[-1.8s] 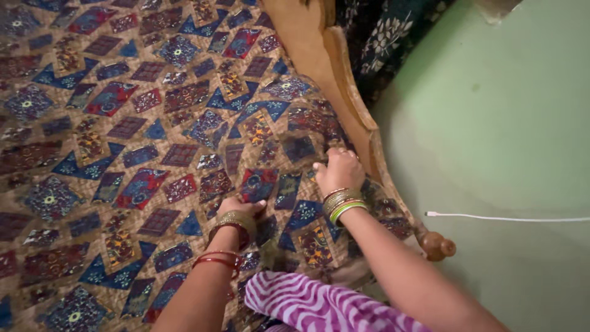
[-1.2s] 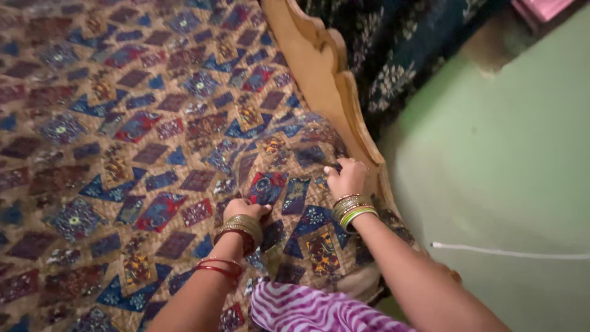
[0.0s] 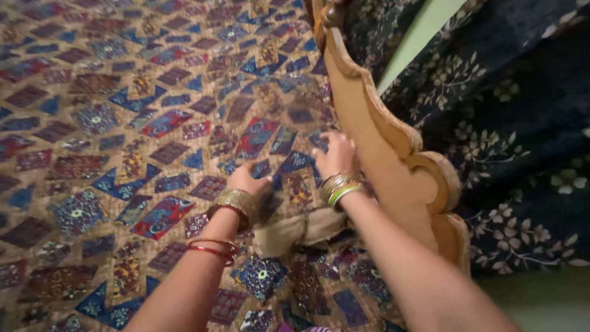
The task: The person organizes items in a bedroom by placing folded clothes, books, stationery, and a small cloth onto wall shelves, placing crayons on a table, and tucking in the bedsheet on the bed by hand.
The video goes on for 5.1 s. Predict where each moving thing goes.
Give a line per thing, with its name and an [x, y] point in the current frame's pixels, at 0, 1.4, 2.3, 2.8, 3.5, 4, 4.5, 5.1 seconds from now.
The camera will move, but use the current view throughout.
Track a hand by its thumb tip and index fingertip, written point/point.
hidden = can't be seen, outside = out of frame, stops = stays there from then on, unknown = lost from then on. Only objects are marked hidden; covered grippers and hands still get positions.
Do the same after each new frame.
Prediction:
patterned pillow: [281, 152] [295, 160] stops
patterned bedsheet: [120, 129] [120, 129] outside outside outside outside outside outside
left hand: [269, 179]/[254, 164] outside outside outside outside outside outside unknown
right hand: [316, 150]/[322, 137] outside outside outside outside outside outside unknown

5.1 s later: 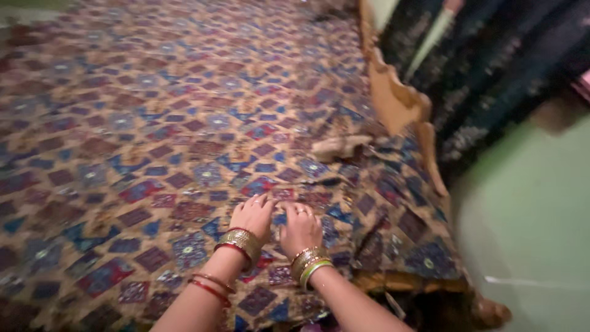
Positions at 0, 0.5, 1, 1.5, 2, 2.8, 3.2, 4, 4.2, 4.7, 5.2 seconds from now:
left hand: [268, 218]/[275, 198] outside/[4, 300] outside outside outside outside outside outside outside outside outside
right hand: [285, 222]/[284, 205] outside/[16, 325] outside outside outside outside outside unknown

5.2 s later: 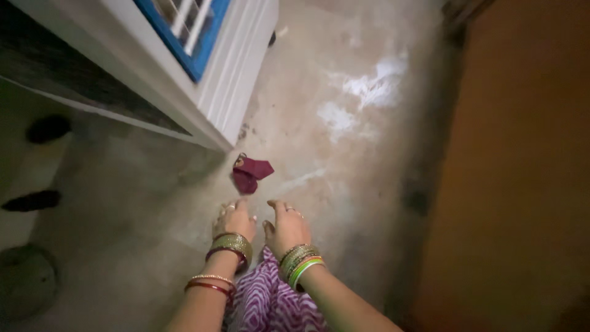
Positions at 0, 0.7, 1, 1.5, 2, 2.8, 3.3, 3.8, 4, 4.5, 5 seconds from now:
small maroon cloth tie with strings: [250, 172] [253, 175] [255, 173] [252, 170] [469, 85] outside outside outside outside outside outside
left hand: [254, 219]/[244, 199] [253, 187]/[246, 181] [253, 190]/[243, 182] [258, 189]/[255, 175] [398, 64]/[403, 43] unknown
right hand: [266, 225]/[272, 202] [271, 201]/[272, 186] [269, 206]/[270, 191] [283, 216]/[286, 187] [420, 163]/[457, 68] outside outside unknown

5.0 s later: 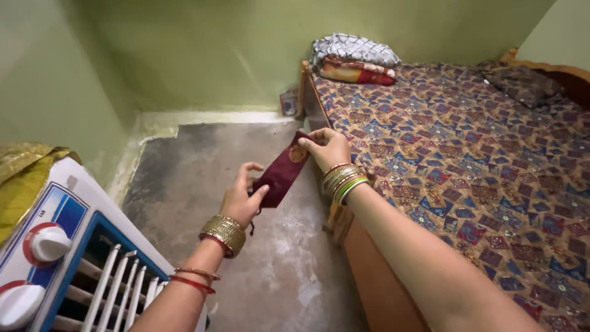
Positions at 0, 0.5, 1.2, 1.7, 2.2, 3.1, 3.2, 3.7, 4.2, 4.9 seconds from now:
small maroon cloth tie with strings: [284, 171] [263, 167] [254, 138] [240, 114] [275, 54] outside outside outside outside outside
left hand: [265, 189]/[259, 173] [253, 155]/[259, 159] [256, 137]/[249, 123] [245, 123]/[236, 108] [278, 65]/[274, 55] outside outside outside outside outside
right hand: [302, 142]/[311, 140] [281, 164]/[286, 157] [254, 165]/[255, 163] [278, 137]/[272, 131] [280, 58]/[279, 51] outside outside outside outside outside

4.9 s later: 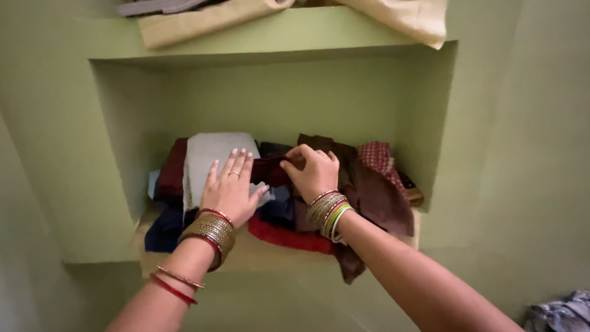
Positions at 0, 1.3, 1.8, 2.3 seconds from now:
left hand: [264, 186]/[248, 152] [263, 186]/[261, 166] [263, 190]/[259, 171] [282, 238]/[275, 212]
right hand: [283, 163]/[292, 158] [273, 182]/[276, 166] [274, 194]/[277, 173] [296, 256]/[296, 223]

